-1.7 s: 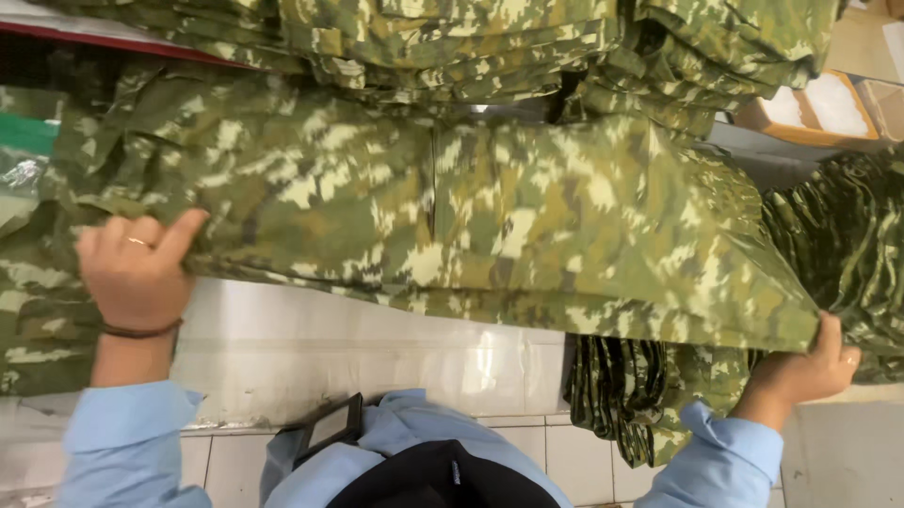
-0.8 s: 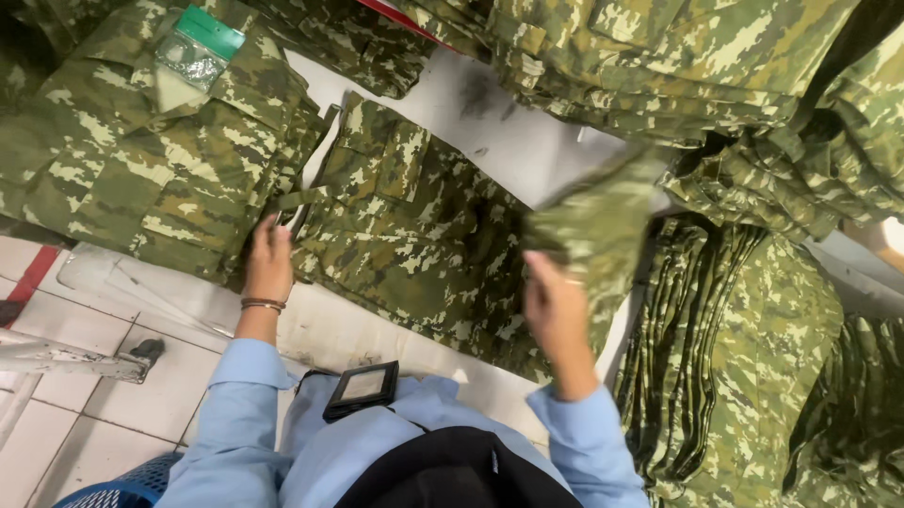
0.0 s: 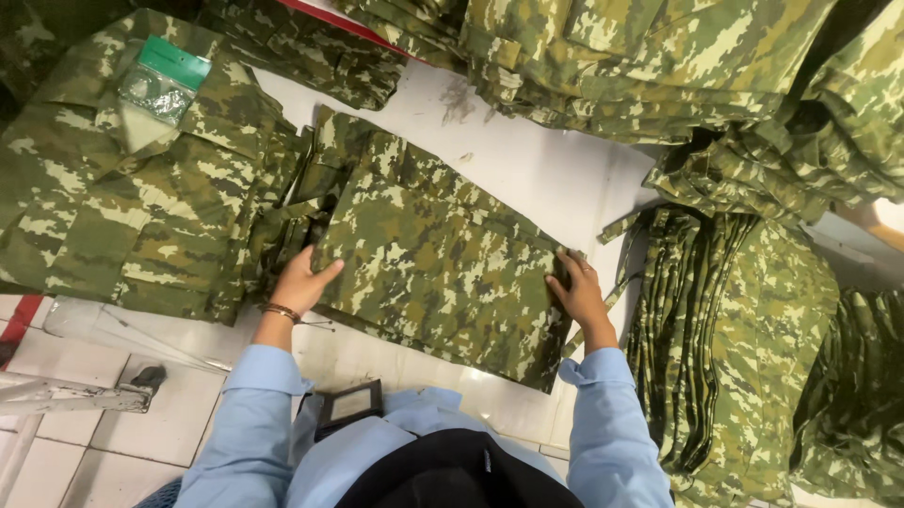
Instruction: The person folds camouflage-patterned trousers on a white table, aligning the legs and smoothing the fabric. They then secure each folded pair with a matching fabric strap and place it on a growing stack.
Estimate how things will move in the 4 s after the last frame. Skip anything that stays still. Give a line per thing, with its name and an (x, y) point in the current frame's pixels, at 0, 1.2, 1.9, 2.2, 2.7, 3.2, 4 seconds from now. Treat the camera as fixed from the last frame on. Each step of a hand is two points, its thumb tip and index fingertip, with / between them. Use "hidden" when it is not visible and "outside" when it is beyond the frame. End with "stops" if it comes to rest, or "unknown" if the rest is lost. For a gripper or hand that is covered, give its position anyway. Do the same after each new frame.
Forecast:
camouflage trousers: (435, 257) (500, 287) (505, 282) (512, 284) stops
left hand: (343, 268)/(335, 254) (281, 314)/(273, 326) (382, 287)/(385, 267) (398, 294)/(398, 284) (406, 297)/(406, 292) (421, 295)/(423, 293) (397, 286)/(395, 285)
right hand: (548, 275)/(558, 253) (379, 319)/(388, 287) (424, 278)/(426, 271) (422, 276)/(424, 272) (414, 281)/(412, 273) (423, 277)/(421, 270) (426, 283)/(428, 282)

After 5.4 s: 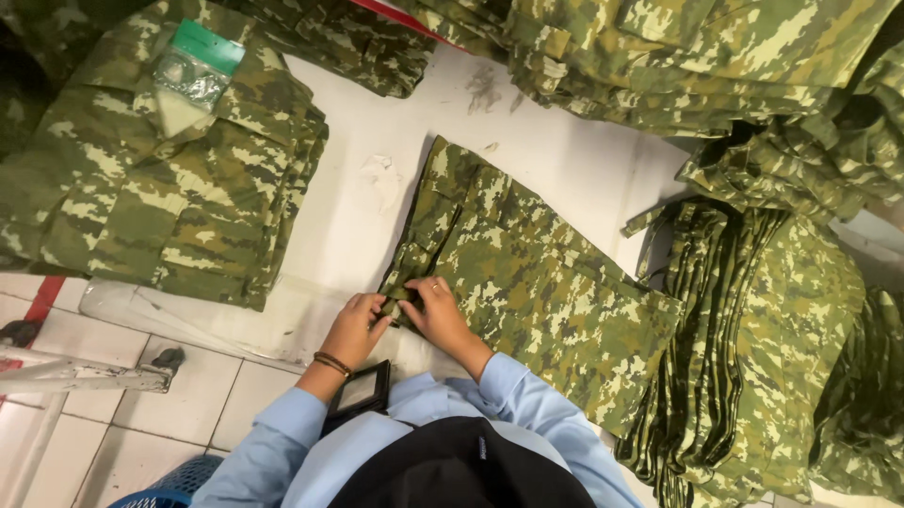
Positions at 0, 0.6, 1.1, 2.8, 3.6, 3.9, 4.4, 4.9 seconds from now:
left hand: (388, 319)/(383, 306) (408, 309)/(399, 305) (438, 305)/(432, 305) (437, 160)/(427, 184) (393, 316)/(401, 334) (339, 392)/(304, 406) (412, 261)/(396, 275) (435, 191)/(428, 190)
right hand: (401, 304)/(406, 289) (416, 307)/(420, 292) (453, 279)/(462, 284) (400, 315)/(403, 312) (438, 274)/(447, 251) (407, 298)/(416, 268) (427, 272)/(426, 274) (408, 303)/(413, 303)

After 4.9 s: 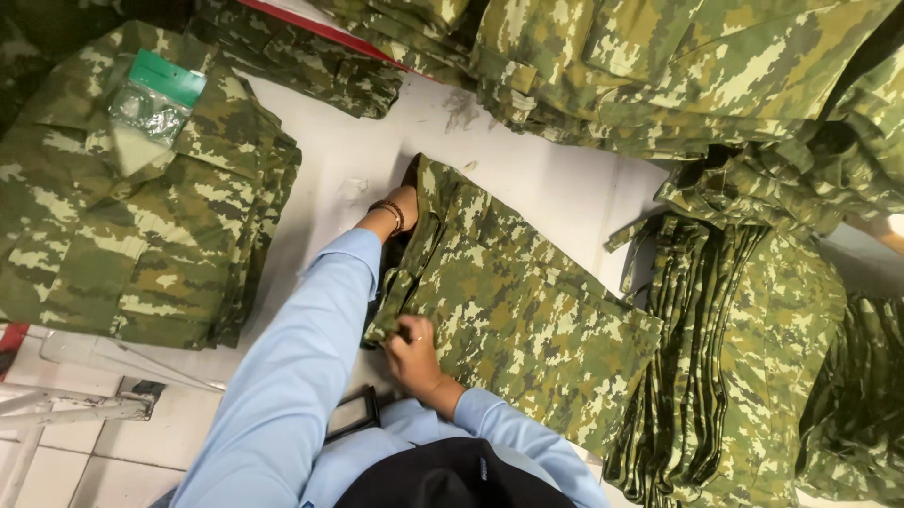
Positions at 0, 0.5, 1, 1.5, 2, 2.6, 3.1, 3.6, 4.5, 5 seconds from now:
camouflage trousers: (511, 303) (507, 306) (514, 312) (497, 315) (501, 316) (503, 317) (505, 318) (464, 293) (449, 291) (455, 296)
left hand: (413, 216)/(406, 215) (439, 280)/(439, 265) (450, 293)/(430, 275) (409, 283)/(385, 256) (418, 286)/(400, 256) (419, 284)/(407, 257) (399, 300)/(386, 283) (406, 293)/(397, 293) (424, 255)/(410, 219) (439, 232)/(443, 208)
right hand: (387, 338)/(392, 338) (421, 352)/(429, 330) (535, 356)/(550, 340) (573, 351)/(585, 334) (620, 333)/(634, 307) (604, 358)/(623, 338) (620, 354)/(611, 340) (462, 319)/(460, 303) (436, 289)/(439, 256) (445, 286)/(447, 256)

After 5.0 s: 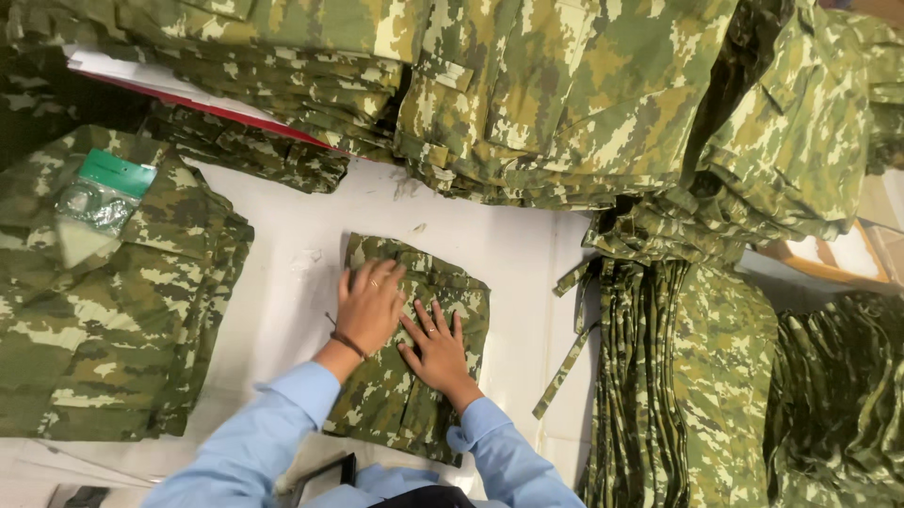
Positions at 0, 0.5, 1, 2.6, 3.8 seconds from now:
camouflage trousers: (410, 350) (406, 346) (412, 386) outside hidden
camouflage trousers: (723, 381) (723, 381) (723, 381) (723, 381) (709, 400)
left hand: (390, 289)/(392, 266) (370, 337)/(325, 322) (351, 342)/(357, 319) outside (351, 323)/(349, 291)
right hand: (398, 340)/(399, 312) (461, 343)/(490, 330) (516, 369)/(499, 351) outside outside

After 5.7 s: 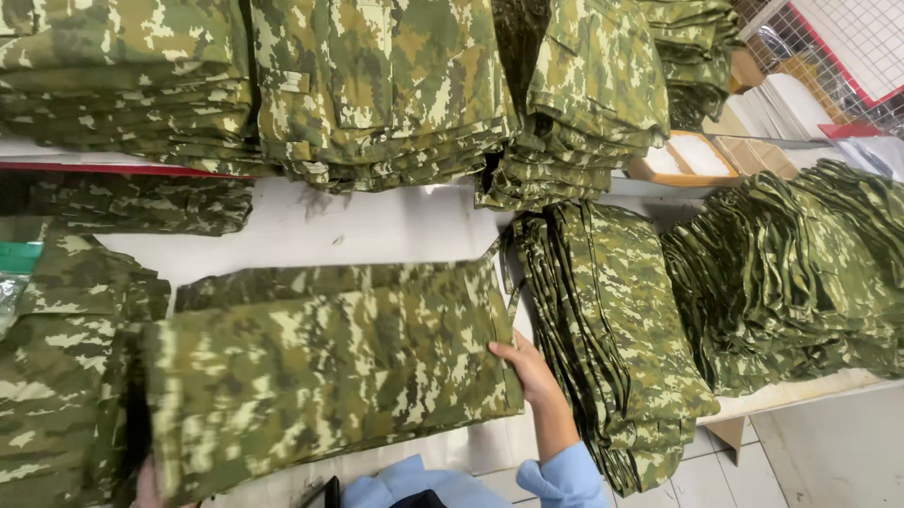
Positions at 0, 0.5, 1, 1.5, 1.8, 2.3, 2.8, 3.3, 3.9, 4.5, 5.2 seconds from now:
camouflage trousers: (339, 370) (388, 372) (383, 367) (370, 375) (353, 381) (348, 388) (347, 384) (358, 376) (359, 373) (368, 368) (358, 364)
right hand: (490, 347)/(490, 333) (335, 446)/(330, 398) (300, 423)/(294, 412) (326, 404)/(331, 413) (373, 360)/(379, 362) (320, 400)/(327, 381) (352, 387)/(353, 366) (319, 448)/(310, 407) (333, 422)/(306, 431) (323, 417)/(299, 423) (318, 419)/(348, 359)

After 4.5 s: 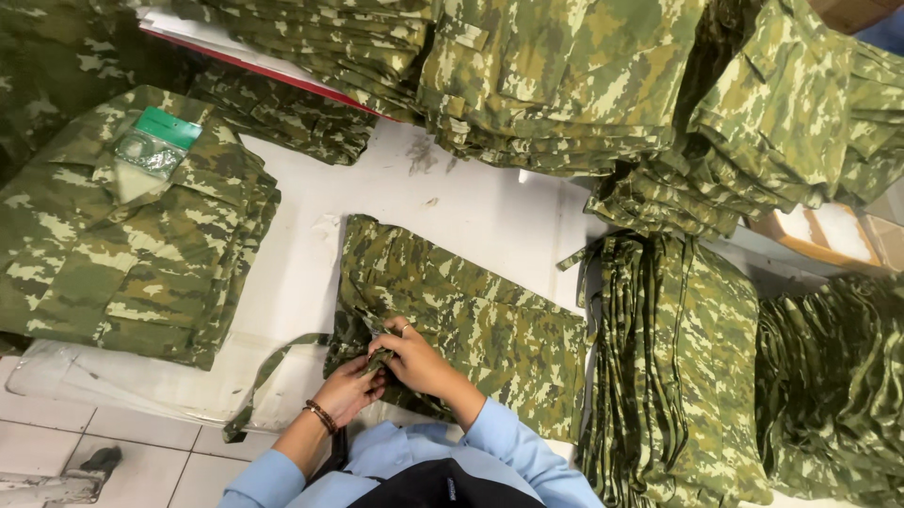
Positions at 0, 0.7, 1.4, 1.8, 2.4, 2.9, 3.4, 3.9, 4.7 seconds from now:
camouflage trousers: (459, 327) (454, 322) (449, 320) (450, 325) (460, 331) (461, 331) (455, 329) (464, 340) (441, 292)
left hand: (378, 365)/(381, 364) (339, 323)/(331, 339) (336, 309)/(330, 335) (370, 334)/(337, 315) (397, 307)/(379, 275) (393, 294)/(379, 290) (399, 313)/(391, 289) (369, 335)/(348, 312) (362, 347)/(367, 337)
right hand: (391, 357)/(371, 355) (387, 357)/(425, 312) (368, 408)/(356, 410) (497, 345)/(505, 319) (567, 349)/(570, 340) (558, 338)/(570, 344) (550, 354)/(558, 335) (577, 367)/(581, 368) (382, 376)/(387, 341)

